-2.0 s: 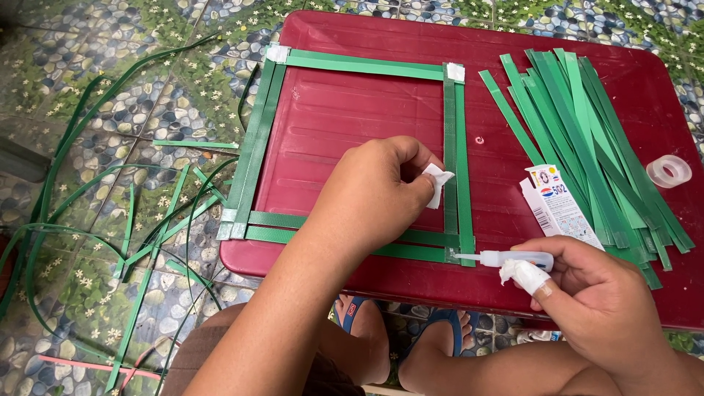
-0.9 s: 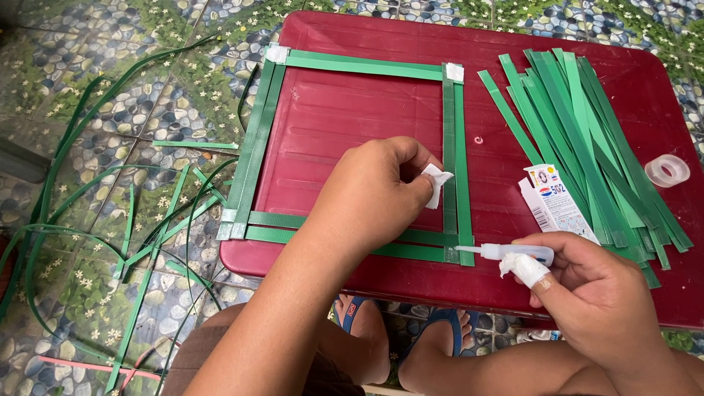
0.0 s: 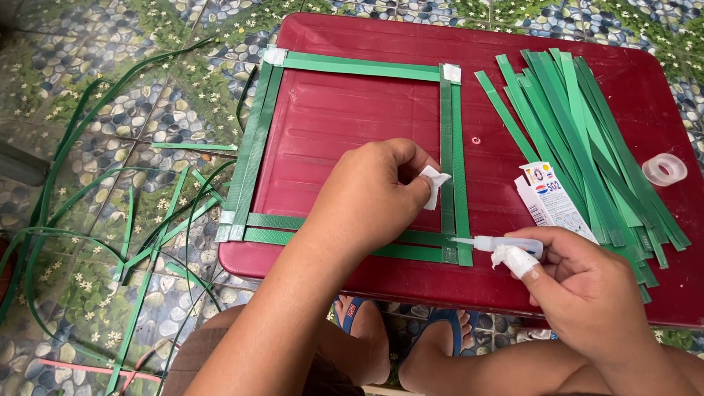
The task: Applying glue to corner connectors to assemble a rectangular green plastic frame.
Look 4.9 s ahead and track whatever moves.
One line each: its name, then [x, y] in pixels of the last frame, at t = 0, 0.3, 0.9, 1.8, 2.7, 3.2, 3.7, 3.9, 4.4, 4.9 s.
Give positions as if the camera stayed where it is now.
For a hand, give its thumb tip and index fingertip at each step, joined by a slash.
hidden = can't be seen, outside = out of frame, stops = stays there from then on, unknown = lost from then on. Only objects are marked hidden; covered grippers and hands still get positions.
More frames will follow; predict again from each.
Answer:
small translucent glue bottle: [505, 244] [505, 248] [518, 246] [520, 251] [547, 236] [515, 178] [457, 140] [427, 134] [430, 143] [428, 141]
small white paper square: [433, 186] [432, 185] [433, 185] [434, 187] [550, 252] [535, 217] [534, 206] [529, 208] stops
left hand: [422, 179]/[432, 184] [420, 179]/[430, 182] [423, 179]/[430, 182] [422, 181]/[430, 186] [554, 238]/[560, 223] [533, 203]/[542, 187] [462, 168]/[482, 160] [411, 162]/[435, 163] [409, 165]/[439, 167] [404, 167]/[439, 168]
right hand: [514, 265]/[507, 239] [513, 268]/[509, 241] [535, 269]/[520, 242] [535, 273]/[524, 246] [536, 251]/[523, 221] [580, 260]/[546, 228] [597, 238]/[564, 203] [589, 243]/[558, 209] [587, 241]/[554, 207] [579, 239]/[548, 207]

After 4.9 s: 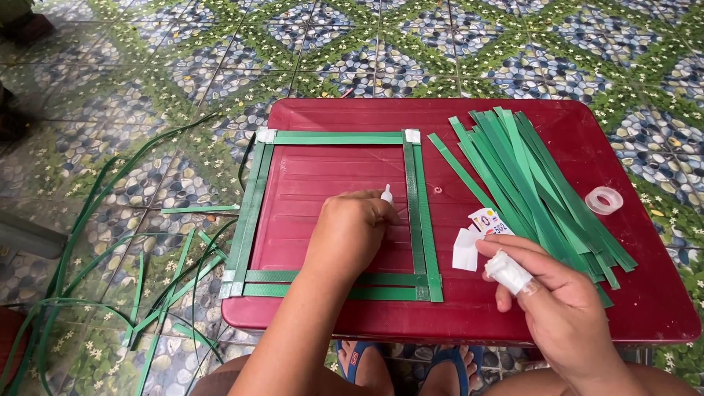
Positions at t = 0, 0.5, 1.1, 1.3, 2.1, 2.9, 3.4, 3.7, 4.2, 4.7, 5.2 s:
small white paper square: [466, 250] [444, 276] [432, 282] [432, 281] [429, 280] [430, 279] [432, 281] stops
left hand: [370, 222]/[398, 221] [442, 276]/[436, 252] [430, 276]/[421, 278] [428, 273]/[420, 279] [430, 276]/[422, 274] [429, 276]/[424, 274] [429, 278]/[426, 278] [430, 279]/[427, 277] [429, 281]/[426, 278] [430, 282]/[427, 278] [437, 275]/[432, 275]
right hand: [511, 272]/[485, 247] [482, 282]/[454, 267] [472, 283]/[456, 264] [478, 303]/[450, 285] [463, 334]/[426, 294] [459, 337]/[424, 296] [457, 339]/[423, 299] [457, 339]/[423, 299] [461, 339]/[424, 299] [459, 331]/[431, 288] [457, 330]/[434, 287]

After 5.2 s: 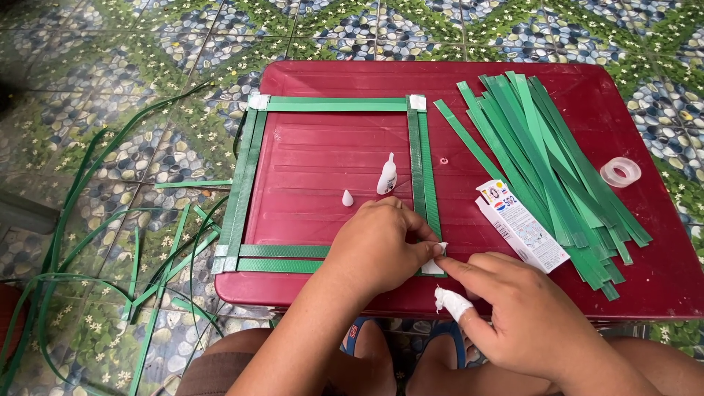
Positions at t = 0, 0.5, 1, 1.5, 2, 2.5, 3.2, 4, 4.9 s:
left hand: [440, 248]/[434, 248] [439, 245]/[433, 247] [436, 243]/[432, 247] [435, 242]/[431, 249] [436, 244]/[432, 250] [438, 255]/[437, 255] [425, 251]/[433, 258] [428, 255]/[428, 253] [431, 259]/[424, 252]
right hand: [459, 304]/[436, 261] [455, 303]/[432, 262] [447, 301]/[430, 263] [452, 306]/[429, 269] [458, 304]/[435, 269] [477, 282]/[453, 254] [467, 285]/[441, 259] [465, 295]/[436, 261] [468, 298]/[432, 271]

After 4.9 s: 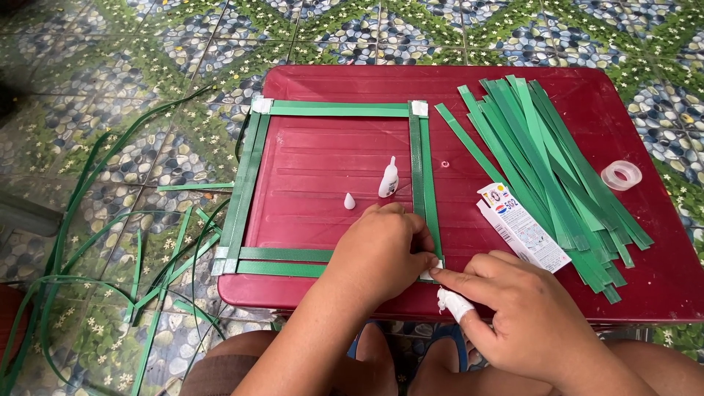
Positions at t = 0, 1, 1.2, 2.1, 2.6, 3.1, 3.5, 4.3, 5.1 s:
small white paper square: [433, 267] [448, 261] [444, 260] [439, 253] hidden hidden hidden hidden [443, 260]
left hand: [433, 263]/[425, 256] [429, 266]/[441, 268] [428, 280]/[446, 269] [433, 303]/[431, 268] [445, 317]/[445, 252] [454, 318]/[448, 253] [453, 319]/[451, 254] [438, 301]/[444, 252] [425, 292]/[430, 264]
right hand: [469, 302]/[433, 275] [470, 308]/[441, 274] [471, 299]/[445, 260] [452, 311]/[443, 249] [453, 312]/[436, 258] [450, 308]/[436, 264] [458, 310]/[441, 270] [454, 310]/[442, 255] [475, 287]/[446, 250]

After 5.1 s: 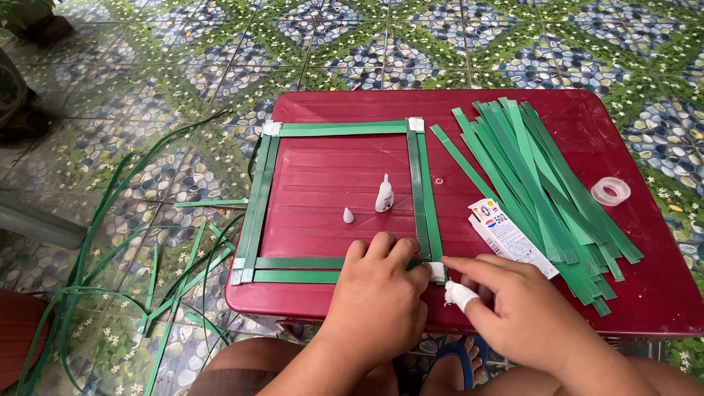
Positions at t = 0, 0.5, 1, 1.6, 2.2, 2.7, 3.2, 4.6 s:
left hand: [418, 299]/[423, 274] [422, 299]/[424, 275] [420, 300]/[430, 271] [421, 303]/[422, 282] [415, 300]/[416, 290] [415, 297]/[428, 277] [415, 305]/[421, 286] [428, 278]/[425, 270]
right hand: [467, 296]/[440, 261] [463, 310]/[431, 268] [461, 310]/[437, 274] [463, 314]/[434, 271] [462, 314]/[440, 285] [466, 310]/[436, 271] [462, 318]/[434, 273] [476, 302]/[444, 279]

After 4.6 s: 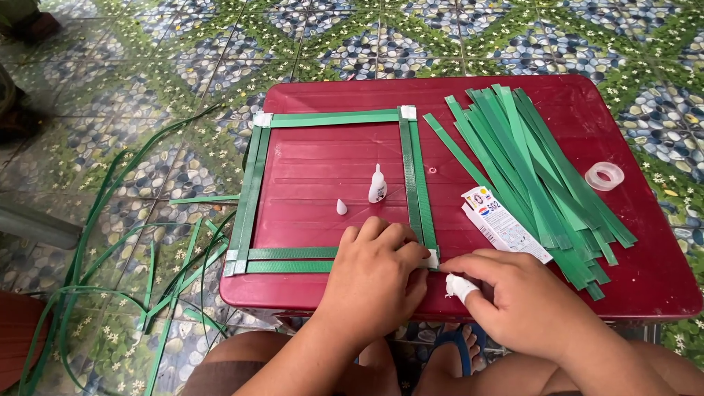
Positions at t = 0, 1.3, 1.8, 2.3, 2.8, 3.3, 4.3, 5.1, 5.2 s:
small translucent glue bottle: [377, 186] [377, 186] [377, 186] [377, 186] [379, 182] [442, 210] [493, 257] [487, 268] [487, 262]
left hand: [423, 266]/[419, 258] [412, 280]/[428, 259] [415, 277]/[426, 260] [396, 235]/[405, 213] [387, 195]/[370, 173] [457, 223]/[440, 220] [398, 254]/[395, 245] [413, 256]/[393, 251] [423, 250]/[399, 248]
right hand: [472, 288]/[439, 267] [463, 290]/[437, 263] [463, 290]/[432, 262] [460, 295]/[433, 263] [467, 272]/[449, 241] [470, 259]/[469, 201] [505, 279]/[498, 251] [497, 281]/[488, 260] [498, 279]/[487, 254]

